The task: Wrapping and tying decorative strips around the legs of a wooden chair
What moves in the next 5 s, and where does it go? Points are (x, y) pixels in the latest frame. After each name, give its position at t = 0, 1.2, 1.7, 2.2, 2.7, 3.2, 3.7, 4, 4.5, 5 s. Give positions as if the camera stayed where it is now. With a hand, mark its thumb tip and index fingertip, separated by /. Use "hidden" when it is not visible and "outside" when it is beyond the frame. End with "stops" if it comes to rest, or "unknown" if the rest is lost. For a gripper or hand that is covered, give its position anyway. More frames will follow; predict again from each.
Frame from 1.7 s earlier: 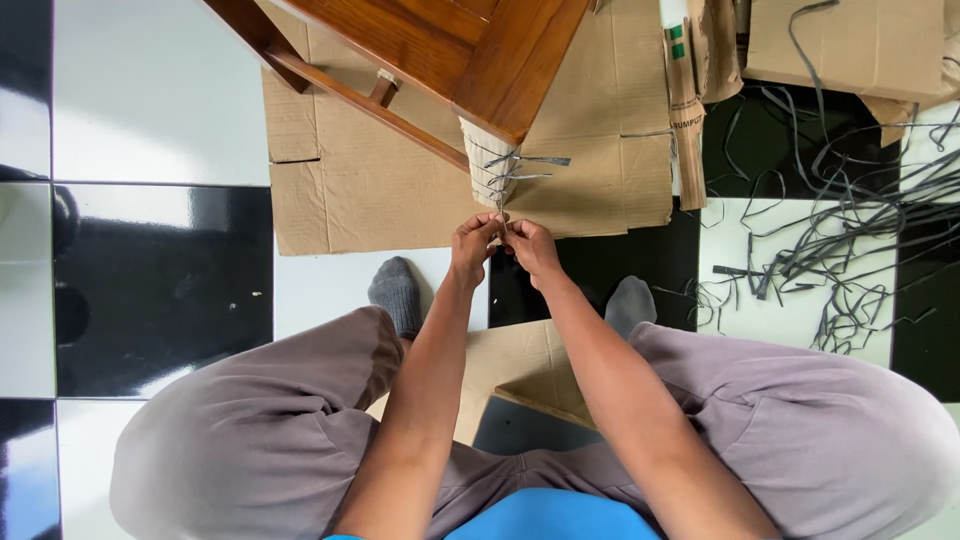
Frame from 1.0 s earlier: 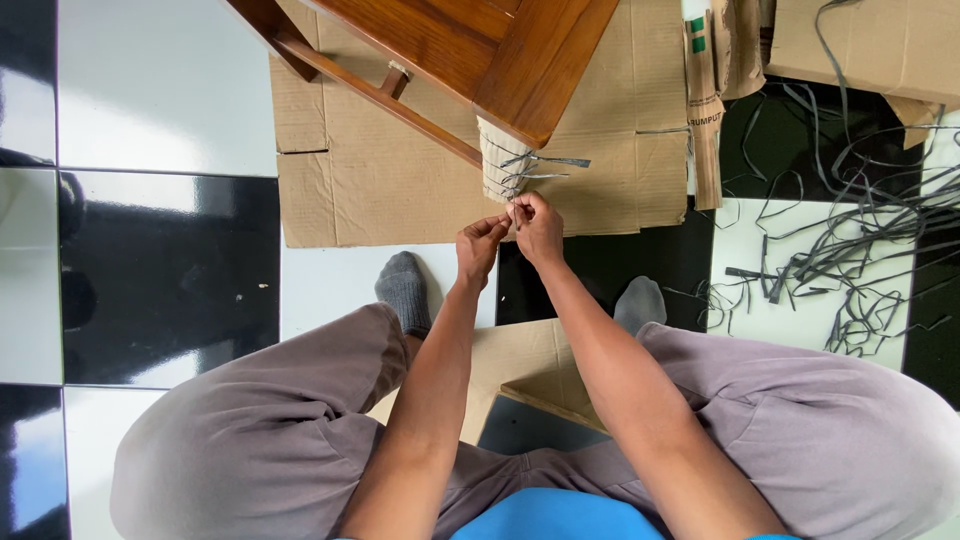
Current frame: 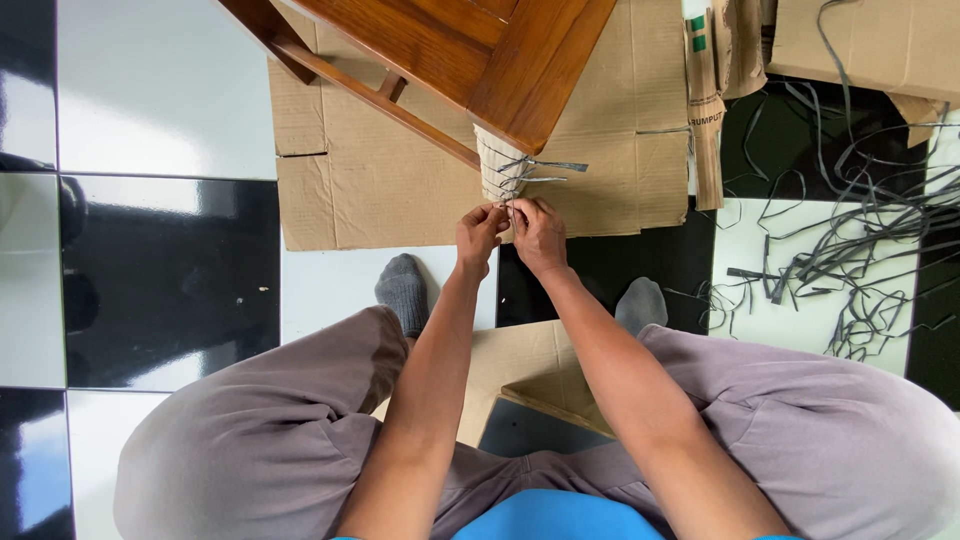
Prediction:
black tie strip: (506, 204) (506, 206) (507, 205) (506, 204) (506, 205) (510, 214) (506, 218) (503, 218) (502, 214) (489, 244)
left hand: (501, 211)/(504, 210) (502, 208)/(504, 214) (503, 213)/(503, 209) (499, 209)/(500, 209) (494, 203)/(497, 204) (506, 217)/(508, 215) (501, 214)/(500, 212) (500, 215)/(501, 214) (497, 218)/(496, 217) (247, 40)/(280, 6)
right hand: (513, 210)/(507, 205) (514, 213)/(507, 205) (513, 214)/(507, 208) (515, 214)/(511, 209) (518, 216)/(524, 210) (518, 225)/(518, 224) (514, 229)/(510, 229) (512, 232)/(509, 234) (517, 230)/(519, 231) (617, 107)/(627, 30)

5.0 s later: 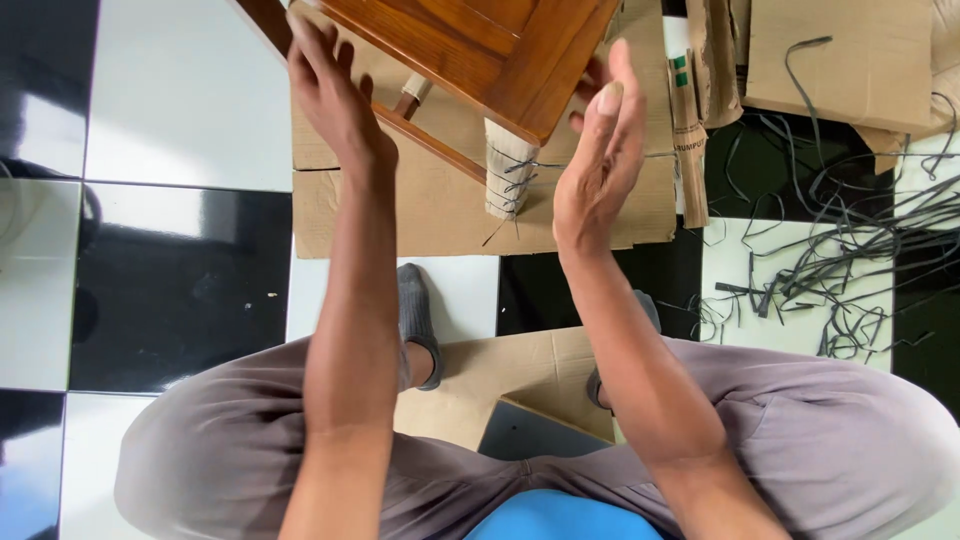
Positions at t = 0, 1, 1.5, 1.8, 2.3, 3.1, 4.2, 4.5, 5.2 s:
wooden chair: (465, 52) (444, 12) outside outside (420, 21) (393, 16) stops
rolled cardboard sleeve: (687, 135) (687, 135) (687, 135) (687, 135) (687, 135) (687, 135) (687, 135) (687, 135) (719, 12)
left hand: (299, 41)/(321, 20) outside outside (314, 7)/(348, 18) (423, 93)/(428, 105) (604, 244)/(596, 239) (579, 286)/(554, 240) (571, 274)/(554, 239) (573, 276)/(550, 251)
right hand: (610, 103)/(618, 47) (547, 89)/(596, 41) (564, 46)/outside (625, 13)/outside (712, 4)/outside (663, 190)/(647, 200) (650, 149)/(653, 141) (635, 185)/(637, 179) (656, 141)/(663, 129)

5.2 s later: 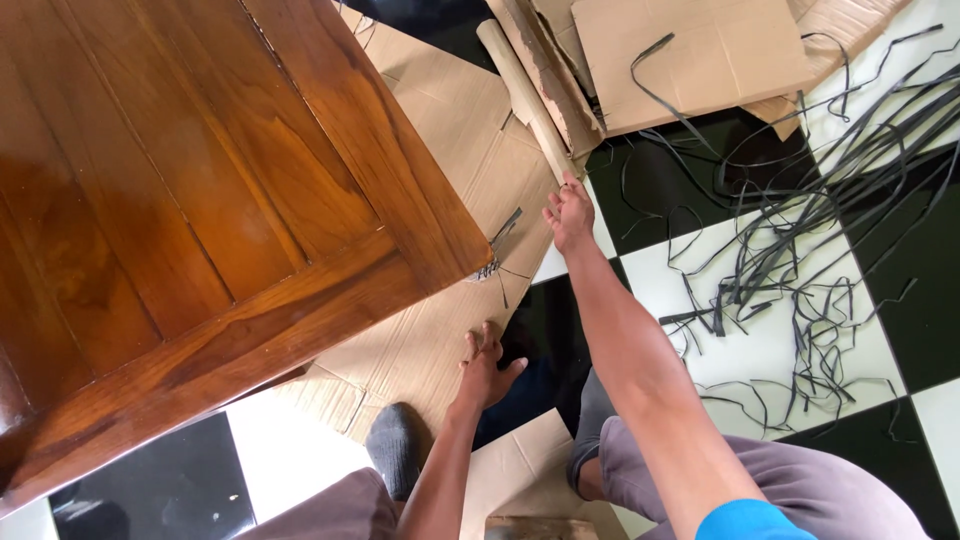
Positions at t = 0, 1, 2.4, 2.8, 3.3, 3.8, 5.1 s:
rolled cardboard sleeve: (528, 105) (503, 315) (323, 357) (336, 347) (351, 335) (347, 328) (347, 328)
left hand: (527, 364)/(501, 337) (506, 346)/(482, 315) (311, 344)/(312, 332) (326, 359)/(312, 321) (337, 352)/(313, 324) (423, 344)/(417, 319) (527, 391)/(525, 352)
right hand: (565, 188)/(568, 172) (490, 380)/(486, 377) (412, 315)/(387, 296) (421, 303)/(397, 270) (413, 319)/(388, 285) (489, 345)/(485, 330) (662, 303)/(665, 281)

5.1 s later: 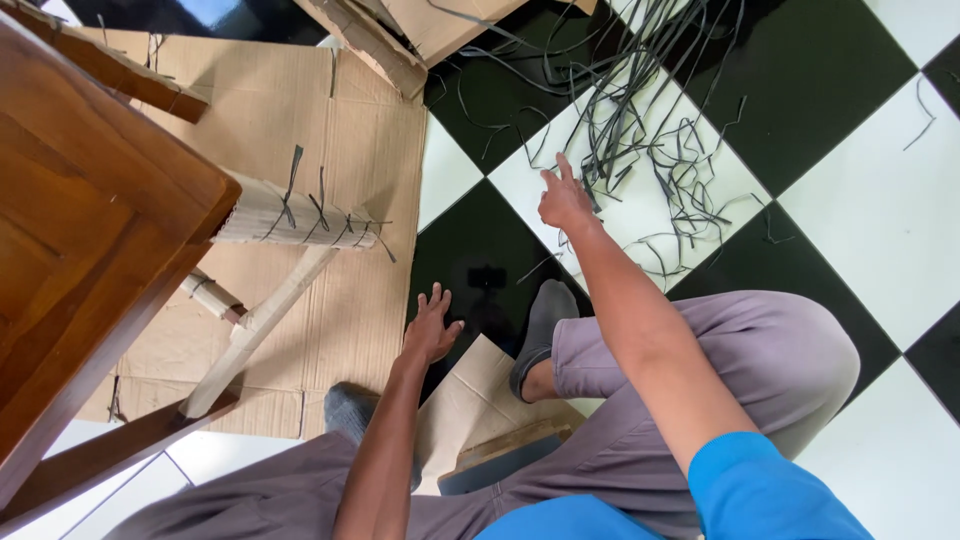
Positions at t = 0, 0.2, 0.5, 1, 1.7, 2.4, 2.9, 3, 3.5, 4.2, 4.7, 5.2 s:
rolled cardboard sleeve: (258, 330) (258, 330) (258, 330) (258, 330) (258, 330) (258, 330) (260, 323) (266, 322) (268, 319) (256, 322) (256, 322) (238, 326)
black tie strip: (531, 138) (532, 145) (495, 175) (392, 291) (331, 322) (327, 301) (374, 286) (359, 281) (332, 301) (316, 267) (328, 264) (298, 254)
left hand: (459, 323)/(448, 291) (461, 327)/(448, 294) (463, 315)/(450, 291) (396, 285)/(406, 281) (294, 316)/(303, 309) (309, 294)/(315, 296) (315, 274)/(301, 254) (317, 273)/(306, 259) (323, 267)/(303, 269) (298, 245)/(309, 265) (300, 239)/(303, 245) (298, 256)/(296, 250)
right hand: (547, 196)/(545, 176) (545, 201)/(542, 180) (505, 219)/(499, 213) (422, 316)/(422, 312) (415, 335)/(417, 334) (346, 300)/(359, 305) (393, 290)/(393, 298) (372, 284)/(374, 293) (321, 262)/(316, 257) (302, 260)/(316, 271) (332, 272)/(331, 277) (295, 255)/(298, 257)

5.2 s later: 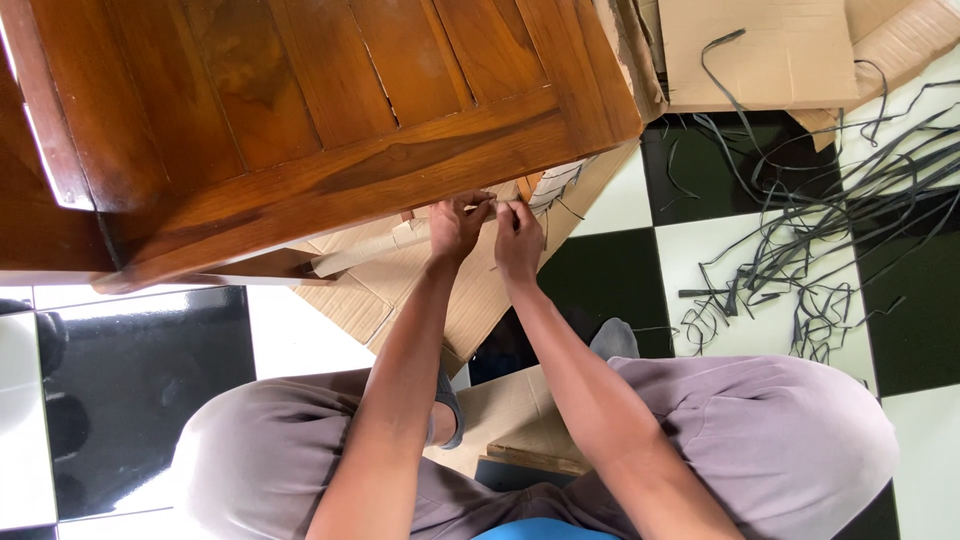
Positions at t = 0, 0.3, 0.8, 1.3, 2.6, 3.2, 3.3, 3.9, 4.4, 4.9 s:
right hand: (503, 208)/(497, 209) (497, 188)/(492, 185) (488, 178)/(483, 177) (503, 240)/(502, 221) (491, 223)/(485, 224) (505, 236)/(494, 236) (503, 240)/(497, 238) (492, 234)/(487, 236) (505, 224)/(516, 218) (504, 224)/(502, 220)

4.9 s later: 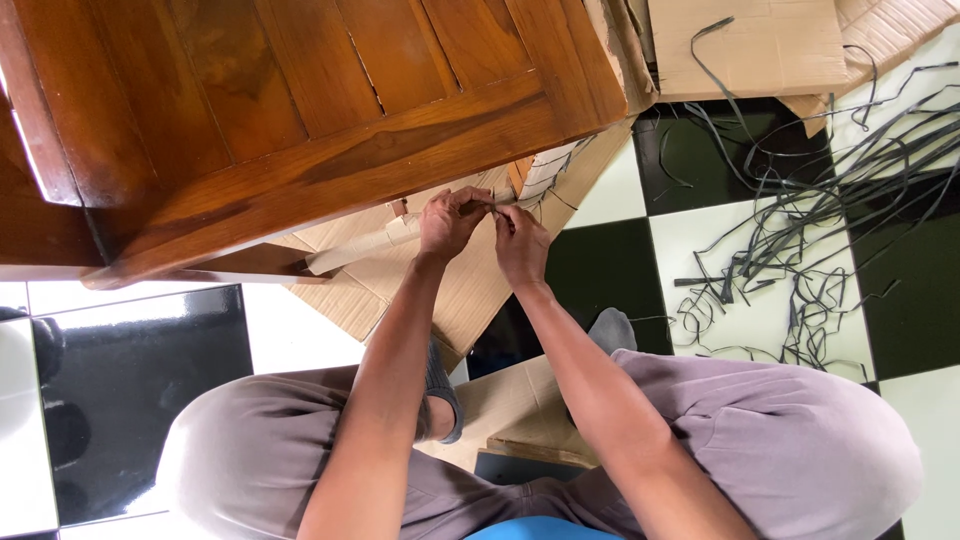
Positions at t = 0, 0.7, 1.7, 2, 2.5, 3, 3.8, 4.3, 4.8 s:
left hand: (485, 210)/(490, 203) (490, 212)/(487, 204) (470, 181)/(473, 194) (475, 190)/(476, 193) (481, 197)/(481, 194) (483, 208)/(484, 201) stops

